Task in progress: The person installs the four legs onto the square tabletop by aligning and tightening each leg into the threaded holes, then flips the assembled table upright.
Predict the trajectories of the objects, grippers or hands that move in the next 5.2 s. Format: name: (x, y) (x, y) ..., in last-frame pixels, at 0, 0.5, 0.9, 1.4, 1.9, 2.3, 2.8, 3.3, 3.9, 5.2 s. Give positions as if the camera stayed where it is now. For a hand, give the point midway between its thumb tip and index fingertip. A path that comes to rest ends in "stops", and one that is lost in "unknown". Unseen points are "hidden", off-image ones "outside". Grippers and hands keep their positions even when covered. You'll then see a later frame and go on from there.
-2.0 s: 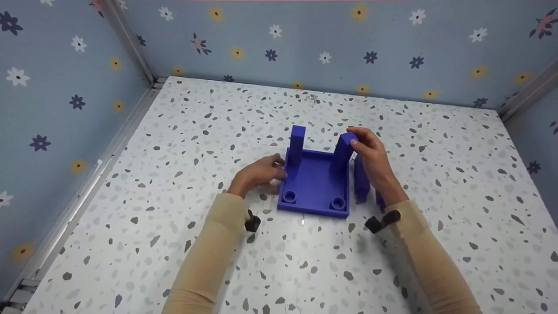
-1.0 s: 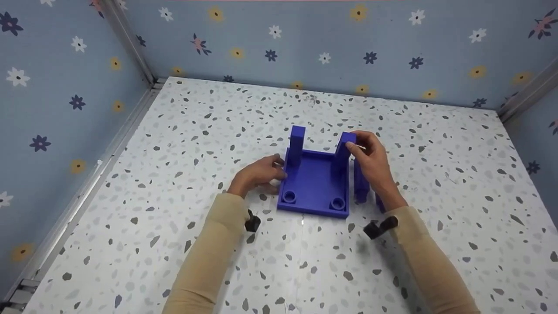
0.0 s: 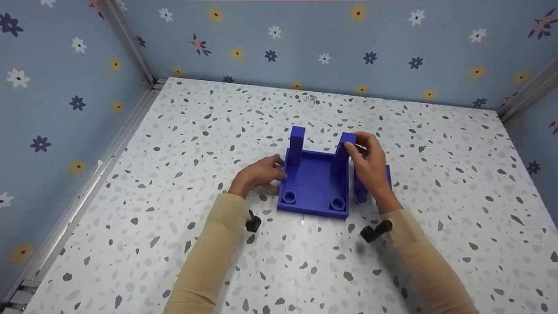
right hand: (343, 135) (343, 135) (352, 136) (361, 139) (371, 143) (380, 146) (383, 153) (380, 162) (378, 164) (391, 159)

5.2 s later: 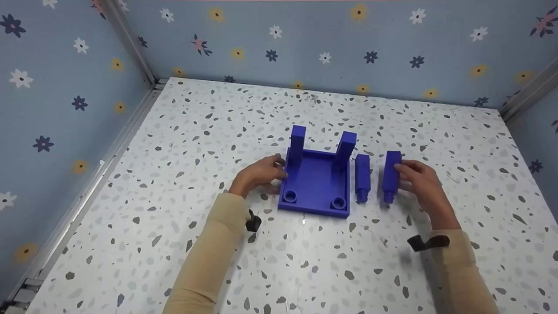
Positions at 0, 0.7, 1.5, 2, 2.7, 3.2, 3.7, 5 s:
purple square table leg: (391, 176) (389, 166) (380, 160) (359, 161) (324, 170) (306, 177) (296, 179) (291, 183)
right hand: (392, 158) (390, 149) (383, 145) (361, 147) (326, 160) (307, 168) (297, 170) (291, 176)

